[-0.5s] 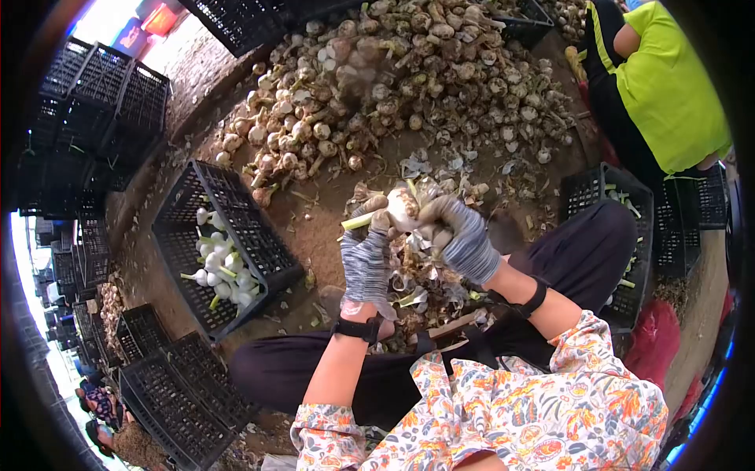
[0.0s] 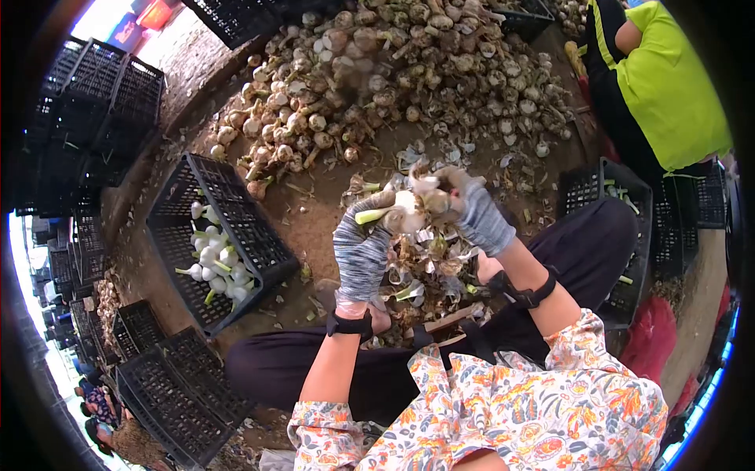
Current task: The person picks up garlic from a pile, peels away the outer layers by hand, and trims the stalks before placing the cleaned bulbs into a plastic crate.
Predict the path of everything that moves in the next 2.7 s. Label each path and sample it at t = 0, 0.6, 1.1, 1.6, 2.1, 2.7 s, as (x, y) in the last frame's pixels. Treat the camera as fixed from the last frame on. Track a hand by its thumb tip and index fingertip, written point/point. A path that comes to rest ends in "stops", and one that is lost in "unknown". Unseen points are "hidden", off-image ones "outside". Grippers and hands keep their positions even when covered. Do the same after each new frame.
garlic bulb with green stalk: (406, 211) (405, 216) (409, 221) (402, 224) (403, 231) (398, 216)
left hand: (396, 214)/(388, 197) (400, 222)/(393, 204) (405, 218)/(393, 192) (428, 242)/(396, 200) (375, 200)/(403, 214) (376, 208)/(391, 205)
right hand: (423, 205)/(426, 185) (430, 210)/(429, 186) (419, 207)/(409, 201) (409, 216)/(408, 199) (430, 230)/(422, 215) (448, 208)/(437, 198)

